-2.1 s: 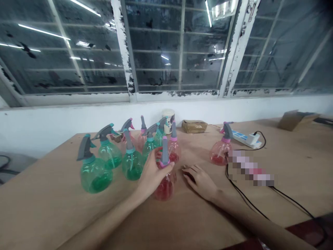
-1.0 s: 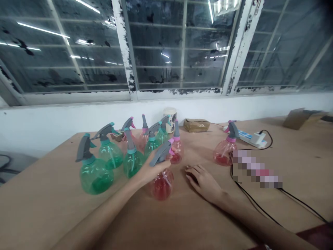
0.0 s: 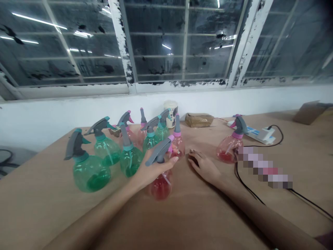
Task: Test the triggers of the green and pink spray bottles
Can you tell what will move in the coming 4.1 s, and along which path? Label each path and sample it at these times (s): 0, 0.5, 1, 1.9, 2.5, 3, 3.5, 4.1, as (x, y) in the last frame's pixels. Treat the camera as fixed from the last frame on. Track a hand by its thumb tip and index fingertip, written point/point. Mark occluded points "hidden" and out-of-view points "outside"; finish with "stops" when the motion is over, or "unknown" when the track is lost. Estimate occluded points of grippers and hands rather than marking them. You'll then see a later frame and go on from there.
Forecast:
left hand: (176, 157)/(175, 154) (174, 154)/(172, 153) (172, 155)/(170, 153) (173, 154)/(171, 154) (176, 156)/(174, 156) (177, 158)/(173, 158) stops

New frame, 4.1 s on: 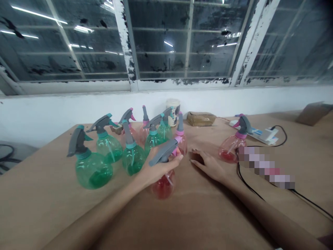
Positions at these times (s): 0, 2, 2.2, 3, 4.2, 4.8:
pink spray bottle with grey trigger head: (163, 176) (164, 173) (164, 173) (164, 172) (203, 157) (206, 130)
left hand: (180, 155)/(176, 158) (177, 152)/(173, 156) (178, 153)/(175, 155) (179, 152)/(177, 153) (217, 145)/(214, 143) (215, 139)/(199, 122)
right hand: (194, 161)/(192, 152) (196, 160)/(193, 153) (196, 160)/(192, 153) (196, 160)/(193, 153) (239, 153)/(237, 150) (227, 146)/(232, 141)

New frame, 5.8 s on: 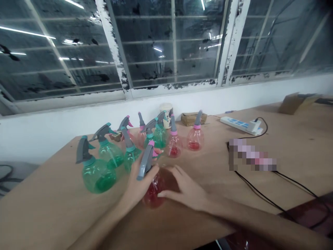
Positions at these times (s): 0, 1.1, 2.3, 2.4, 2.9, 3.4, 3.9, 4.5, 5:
pink spray bottle with grey trigger head: (153, 184) (166, 170) stops
left hand: (157, 164)/(158, 150) (173, 153)/(175, 148) (172, 152)/(174, 150) (173, 152)/(174, 147) (173, 153)/(175, 146) (172, 153)/(172, 151) (174, 153)/(174, 154) (173, 153)/(172, 152) (173, 153)/(170, 153)
right hand: (161, 196)/(163, 169) (174, 166)/(171, 164) (177, 167)/(172, 159) (176, 167)/(172, 159) (176, 171)/(172, 169) (177, 170)/(174, 169) (176, 171)/(174, 166) stops

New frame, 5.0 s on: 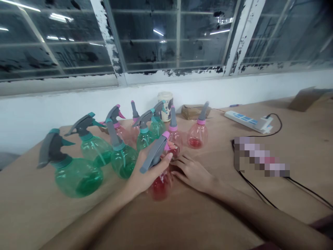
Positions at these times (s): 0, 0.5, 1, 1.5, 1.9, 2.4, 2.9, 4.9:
left hand: (170, 156)/(166, 156) (171, 156)/(167, 156) (171, 157)/(168, 163) (170, 156)/(165, 161) (170, 156)/(164, 160) (171, 156)/(169, 161) (173, 158)/(170, 158) unknown

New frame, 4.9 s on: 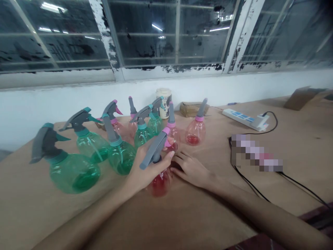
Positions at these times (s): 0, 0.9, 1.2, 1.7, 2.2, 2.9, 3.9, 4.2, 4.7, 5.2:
pink spray bottle with grey trigger head: hidden (159, 175) (159, 176) (159, 173) (158, 173) (156, 172) (220, 138) (217, 135) stops
green spray bottle with grey trigger head: (72, 169) (72, 169) (72, 169) (72, 169) (72, 169) (72, 169) (72, 169) (72, 169) (69, 174) (118, 205)
right hand: (172, 169)/(169, 161) (171, 169)/(169, 161) (171, 169)/(168, 161) (172, 169)/(169, 161) (172, 169)/(169, 158) (176, 167)/(167, 159) (214, 145)/(221, 131) (210, 142)/(219, 128) (227, 165)/(240, 149) (199, 210)/(196, 179)

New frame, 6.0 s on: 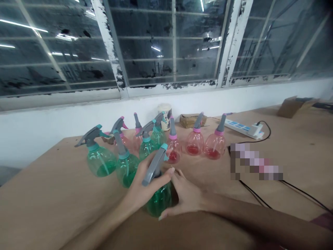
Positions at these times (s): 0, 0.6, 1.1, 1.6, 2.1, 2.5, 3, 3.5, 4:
left hand: (172, 169)/(172, 154) (168, 167)/(171, 156) (173, 169)/(174, 157) (169, 164)/(167, 168) (168, 162)/(170, 156) (167, 161)/(170, 157) (167, 162)/(170, 156) (167, 162)/(164, 166) (168, 162)/(169, 159)
right hand: (162, 224)/(156, 172) (172, 213)/(159, 172) (174, 206)/(162, 176) (173, 173)/(172, 178) (173, 173)/(171, 175) (173, 173)/(170, 163) (176, 167)/(172, 160) (175, 169)/(171, 163) (174, 173)/(169, 169)

